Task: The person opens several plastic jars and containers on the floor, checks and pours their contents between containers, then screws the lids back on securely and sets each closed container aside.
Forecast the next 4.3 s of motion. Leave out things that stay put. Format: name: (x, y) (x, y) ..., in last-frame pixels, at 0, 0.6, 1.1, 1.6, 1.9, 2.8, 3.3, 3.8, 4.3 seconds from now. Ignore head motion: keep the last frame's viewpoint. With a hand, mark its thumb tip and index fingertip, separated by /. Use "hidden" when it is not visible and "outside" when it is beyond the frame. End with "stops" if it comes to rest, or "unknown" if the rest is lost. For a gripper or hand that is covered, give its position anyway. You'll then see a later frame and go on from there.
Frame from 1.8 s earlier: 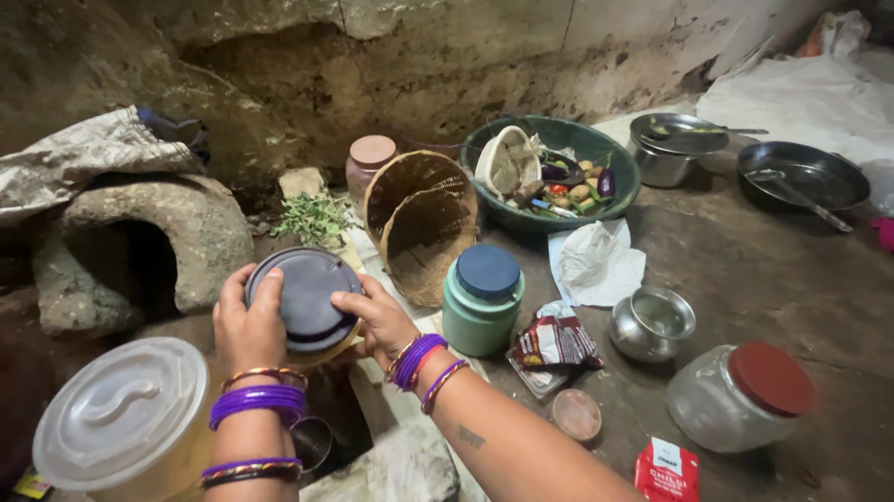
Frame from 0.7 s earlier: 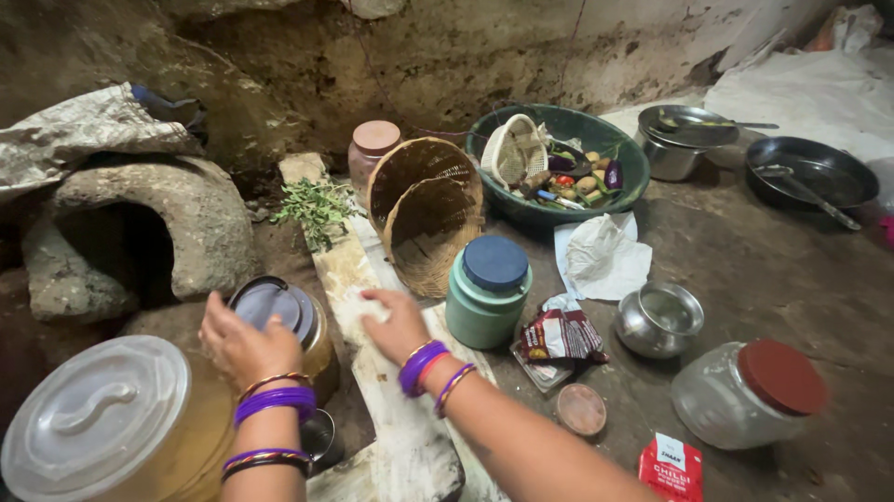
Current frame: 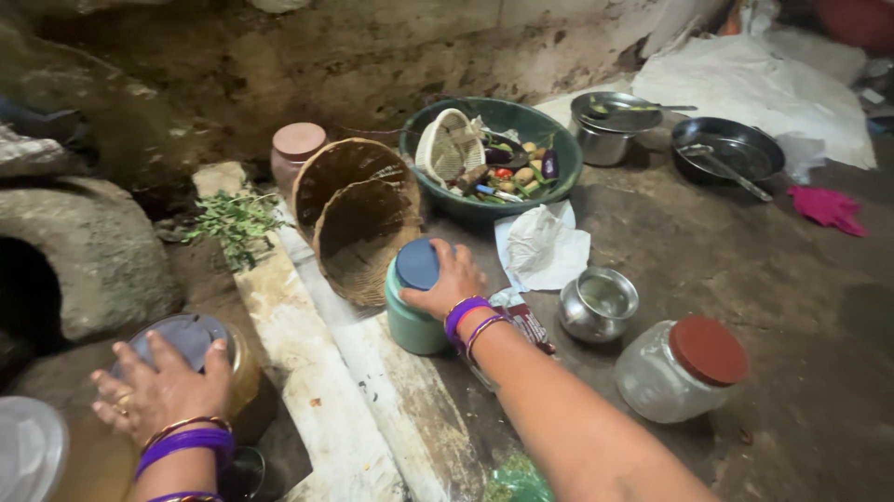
mint green plastic jar: (420, 310) (410, 384) (429, 396) (441, 417) (437, 427) (443, 431) (445, 430) (446, 428) (444, 422)
blue screw lid: (423, 265) (414, 328) (418, 338) (427, 373) stops
left hand: (222, 342)/(149, 331) (220, 344)/(141, 333) (387, 359)/(362, 293) (442, 425)/(401, 333) stops
right hand: (403, 294)/(433, 240) (405, 364)/(424, 297) (409, 380)/(434, 293) (445, 423)/(415, 322) (399, 400)/(438, 317) (421, 398)/(423, 330) (431, 412)/(413, 332) (416, 418)/(395, 339) (451, 401)/(393, 352)

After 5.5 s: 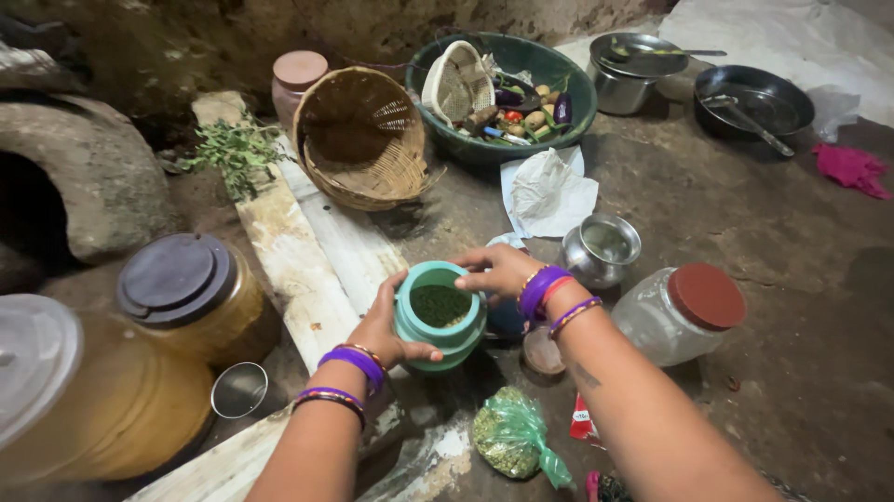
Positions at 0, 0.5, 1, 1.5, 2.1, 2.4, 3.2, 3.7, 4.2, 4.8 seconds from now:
mint green plastic jar: (440, 318) (454, 342) (455, 361) (453, 362) (452, 362) (452, 364) (451, 358) (452, 359) (450, 354) (447, 364)
left hand: (439, 361)/(403, 274) (445, 406)/(407, 302) (441, 426)/(410, 325) (437, 425)/(407, 323) (437, 425)/(406, 326) (437, 425)/(406, 325) (433, 411)/(407, 321) (436, 414)/(408, 320) (434, 382)/(406, 306) (422, 348)/(414, 318)
right hand: (460, 285)/(447, 265) (475, 332)/(470, 301) (481, 357)/(483, 312) (478, 360)/(480, 319) (478, 360)/(482, 322) (479, 361)/(483, 323) (476, 354)/(478, 310) (477, 353)/(480, 310) (478, 347)/(480, 307) (449, 325)/(449, 304)

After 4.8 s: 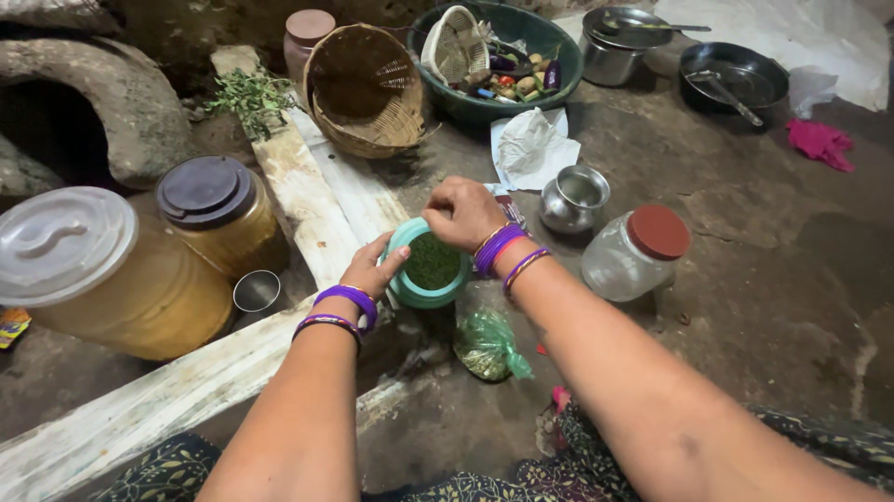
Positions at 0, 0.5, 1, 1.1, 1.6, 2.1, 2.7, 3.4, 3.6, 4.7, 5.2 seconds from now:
left hand: (408, 251)/(403, 233) (404, 260)/(392, 239) (408, 261)/(395, 242) (407, 257)/(394, 241) (408, 247)/(394, 239) (404, 244)/(391, 236) (404, 246)/(390, 237) (400, 245)/(389, 236) (399, 244)/(389, 236) (414, 257)/(396, 242) (403, 243)/(385, 242)
right hand: (429, 227)/(431, 213) (420, 284)/(418, 279) (417, 280)/(418, 280) (410, 271)/(408, 272) (440, 235)/(417, 234) (455, 225)/(417, 232) (475, 225)/(423, 233) (435, 247)/(426, 229) (438, 243)/(427, 229) (420, 280)/(424, 278) (433, 222)/(418, 232)

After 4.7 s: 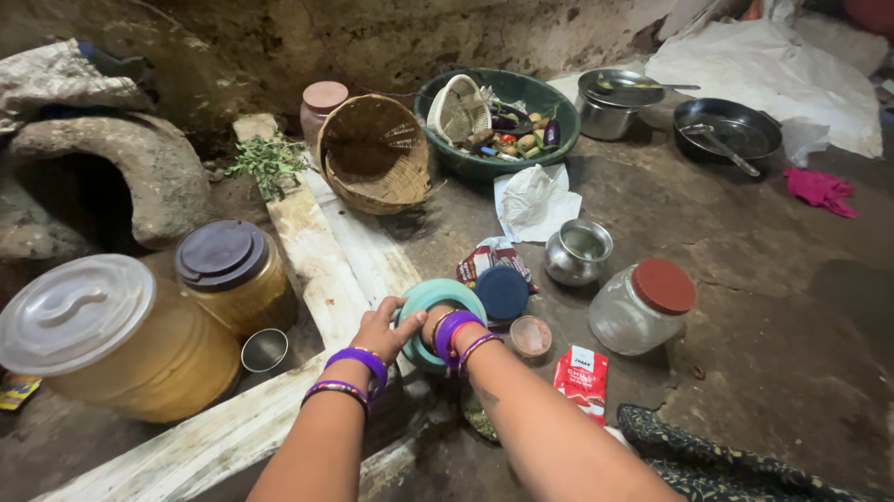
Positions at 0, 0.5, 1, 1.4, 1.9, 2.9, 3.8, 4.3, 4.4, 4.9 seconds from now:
mint green plastic jar: (439, 323) (428, 321) (428, 319) (428, 316) (427, 314) (419, 311) (425, 308) stops
left hand: (423, 317)/(405, 301) (411, 302)/(394, 300) (411, 301)/(395, 300) (411, 299)/(393, 297) (408, 296)/(390, 296) (402, 291)/(384, 294) (395, 273)/(380, 282) stops
right hand: (428, 337)/(432, 335) (440, 281)/(426, 291) (476, 255)/(429, 290) (482, 247)/(429, 287) (451, 251)/(432, 286) (418, 286)/(438, 252) (511, 340)/(541, 307) (513, 334)/(536, 306) (514, 315)/(534, 290) (506, 297)/(530, 287)

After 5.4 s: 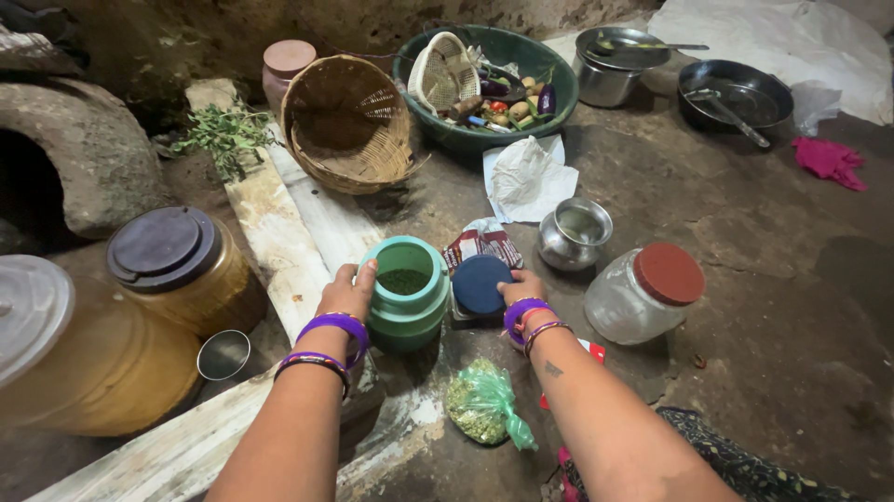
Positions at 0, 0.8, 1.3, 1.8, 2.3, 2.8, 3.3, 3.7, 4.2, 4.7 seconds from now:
mint green plastic jar: (408, 296) (407, 299) (427, 292) (436, 302) (440, 300) (415, 285) (416, 293) stops
left hand: (371, 261)/(358, 267) (381, 268)/(363, 265) (408, 264)/(383, 249) (426, 274)/(417, 252) (428, 272)/(414, 252) (388, 255)/(376, 246) (405, 269)/(391, 251) (399, 263)/(393, 251) (391, 256)/(378, 250) (395, 269)/(382, 265)
right hand: (500, 284)/(513, 273) (430, 270)/(425, 250) (453, 269)/(449, 256) (460, 315)/(453, 310) (449, 313)/(448, 308) (480, 224)/(451, 194) (450, 326)/(437, 307) (403, 334)/(408, 323) (429, 236)/(417, 224) (389, 318)/(387, 316)

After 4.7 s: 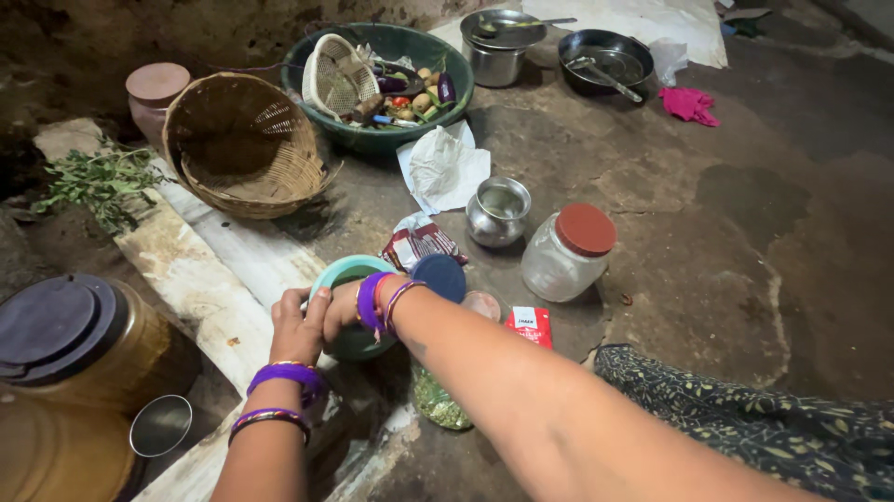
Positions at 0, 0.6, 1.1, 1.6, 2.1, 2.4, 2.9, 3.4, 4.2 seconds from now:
mint green plastic jar: (356, 310) (355, 310) (358, 311) (356, 312) (359, 311) (354, 309) (355, 308) (354, 321) (346, 325)
blue screw lid: (439, 279) (439, 279) (439, 279) (432, 283) (434, 282) (426, 280) (420, 262) (346, 276) (340, 283)
left hand: (324, 290)/(309, 288) (316, 289)/(303, 298) (319, 286)/(302, 296) (312, 287)/(308, 273) (313, 285)/(308, 271) (310, 284)/(305, 271) (307, 285)/(305, 271) (300, 288)/(303, 275) (288, 283)/(312, 271)
right hand: (328, 343)/(326, 340) (329, 326)/(328, 309) (389, 251)/(389, 222) (447, 291)/(454, 273) (458, 314)/(476, 277) (418, 309)/(435, 243) (399, 267)/(436, 222) (346, 307)/(332, 243) (318, 318)/(333, 249)

